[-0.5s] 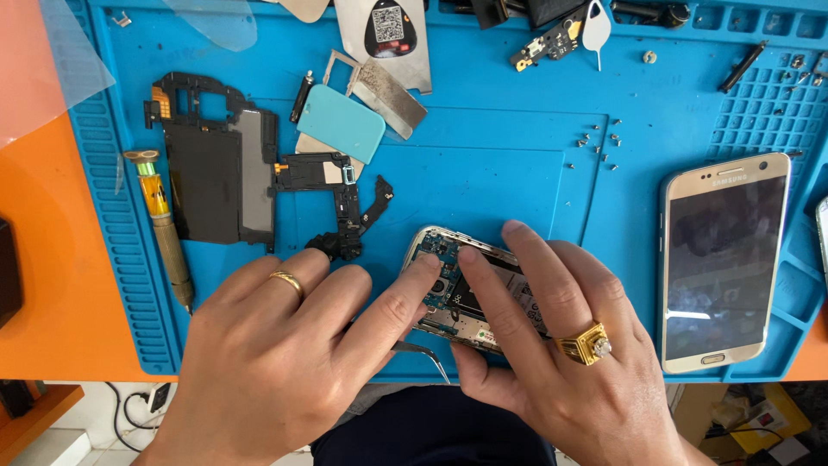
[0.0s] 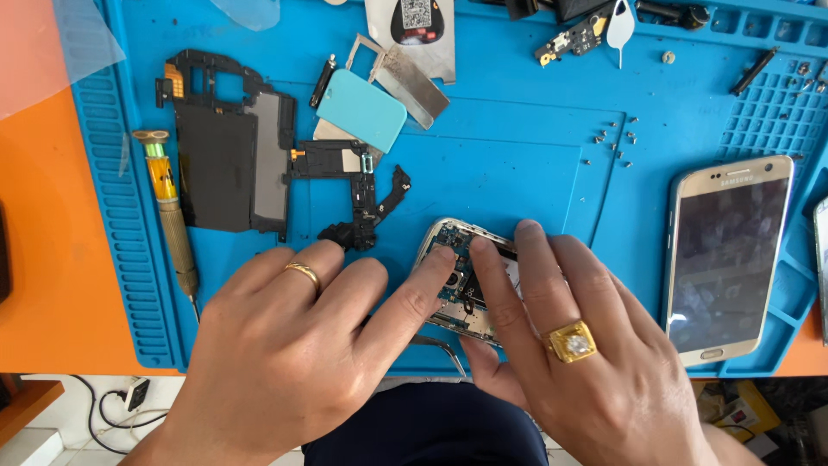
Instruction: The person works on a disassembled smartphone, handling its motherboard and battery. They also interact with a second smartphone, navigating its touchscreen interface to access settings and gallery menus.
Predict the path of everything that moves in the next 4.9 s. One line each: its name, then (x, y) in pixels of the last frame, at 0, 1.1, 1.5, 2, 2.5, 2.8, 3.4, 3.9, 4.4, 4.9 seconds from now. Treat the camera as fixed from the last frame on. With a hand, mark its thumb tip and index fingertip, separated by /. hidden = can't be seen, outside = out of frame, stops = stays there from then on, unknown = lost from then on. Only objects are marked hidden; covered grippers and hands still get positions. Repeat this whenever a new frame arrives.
curved black tweezers: (419, 340) (403, 381) (392, 350) (381, 340) (383, 288) (355, 291) (330, 294) (384, 268) (359, 281) (347, 300)
left hand: (409, 286)/(440, 244) (395, 312)/(428, 288) (419, 296)/(433, 247) (415, 292)/(421, 238) (367, 291)/(382, 254) (375, 289)/(383, 283) (353, 277)/(375, 268) (376, 274)/(373, 254) (364, 287)/(348, 273) (378, 310)/(382, 291)
right hand: (450, 345)/(474, 245) (457, 342)/(474, 249) (452, 340)/(471, 247) (455, 341)/(475, 244) (448, 333)/(464, 223) (439, 340)/(467, 231) (454, 355)/(477, 235) (472, 366)/(491, 237) (452, 335)/(448, 283) (451, 329)/(456, 248)

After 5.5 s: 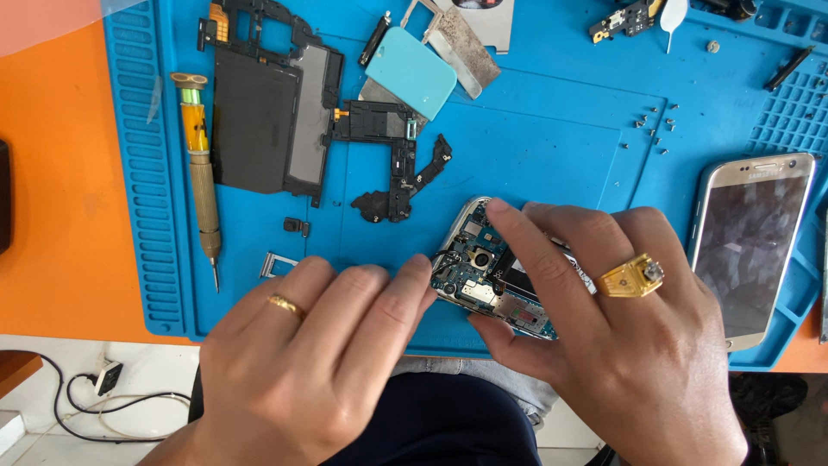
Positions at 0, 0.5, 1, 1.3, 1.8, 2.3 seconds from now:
curved black tweezers: (439, 263) (426, 261) (411, 258) (418, 253) hidden hidden
left hand: (434, 300)/(427, 269) (427, 299)/(416, 274) (409, 278)/(401, 253) (409, 271)/(409, 243) (406, 285)/(416, 260) (410, 281)/(425, 259)
right hand: (469, 311)/(499, 210) (480, 330)/(519, 197) (518, 218)/(531, 213) (534, 229)/(533, 216) (535, 232)/(497, 192) (537, 206)/(494, 203)

